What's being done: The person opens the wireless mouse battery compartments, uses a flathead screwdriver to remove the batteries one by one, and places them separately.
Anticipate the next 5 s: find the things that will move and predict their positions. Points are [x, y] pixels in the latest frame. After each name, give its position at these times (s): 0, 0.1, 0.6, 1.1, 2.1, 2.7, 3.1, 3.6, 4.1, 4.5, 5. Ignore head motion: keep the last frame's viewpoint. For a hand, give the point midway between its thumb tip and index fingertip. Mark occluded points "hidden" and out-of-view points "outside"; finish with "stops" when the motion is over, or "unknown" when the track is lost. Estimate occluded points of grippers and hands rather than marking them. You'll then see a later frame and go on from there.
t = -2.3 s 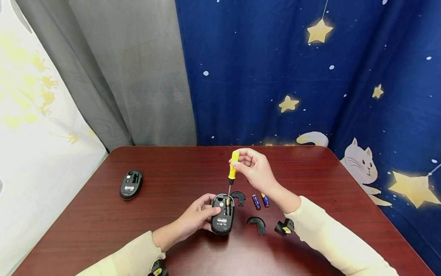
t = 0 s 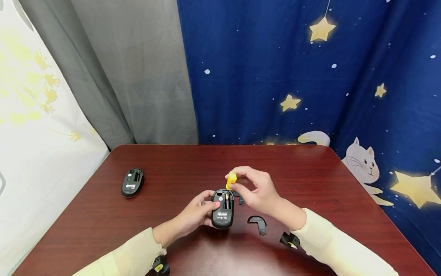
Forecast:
yellow-handled screwdriver: [230, 184] [231, 182] [235, 177] [235, 179] [236, 184] [236, 180] [238, 174] [252, 167] [271, 165] [281, 171] [283, 178]
black wireless mouse: [223, 209] [224, 210] [226, 217] [226, 218] [228, 218] [226, 215] [225, 214] [224, 213] stops
black and gold battery: [227, 201] [229, 202] [231, 210] [233, 212] [234, 213] [232, 209] [230, 207] [229, 207] [227, 206] stops
left hand: [217, 202] [218, 203] [220, 209] [221, 210] [223, 211] [221, 208] [219, 206] [219, 207] [217, 205] stops
right hand: [226, 181] [226, 177] [231, 160] [233, 166] [233, 173] [234, 168] [238, 160] [252, 152] [271, 149] [277, 158] [281, 167]

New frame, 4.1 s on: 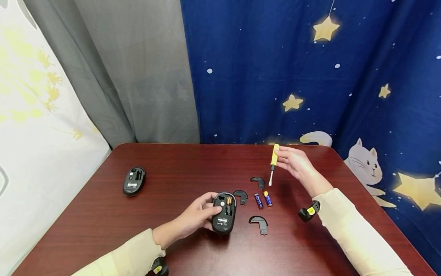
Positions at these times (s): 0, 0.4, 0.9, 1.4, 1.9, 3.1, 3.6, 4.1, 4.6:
yellow-handled screwdriver: [273, 165] [283, 172] [285, 179] [286, 181] [286, 181] [287, 178] stops
right hand: [273, 149] [279, 158] [283, 167] [282, 170] [282, 172] [268, 164] [242, 177] [231, 192] [229, 202]

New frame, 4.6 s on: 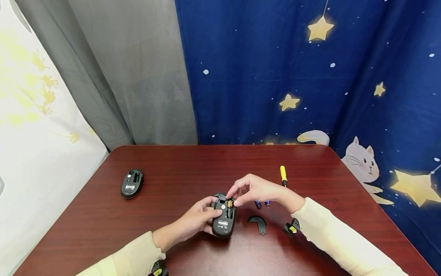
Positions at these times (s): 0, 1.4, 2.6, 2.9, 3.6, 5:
black wireless mouse: [225, 218] [224, 218] [217, 212] [210, 205] [189, 189] [174, 188]
black and gold battery: [229, 209] [230, 205] [238, 190] [251, 185] [268, 188] [280, 208]
left hand: [218, 210] [218, 212] [211, 205] [204, 199] [182, 183] [168, 180]
right hand: [227, 202] [226, 200] [234, 184] [244, 179] [262, 184] [274, 205]

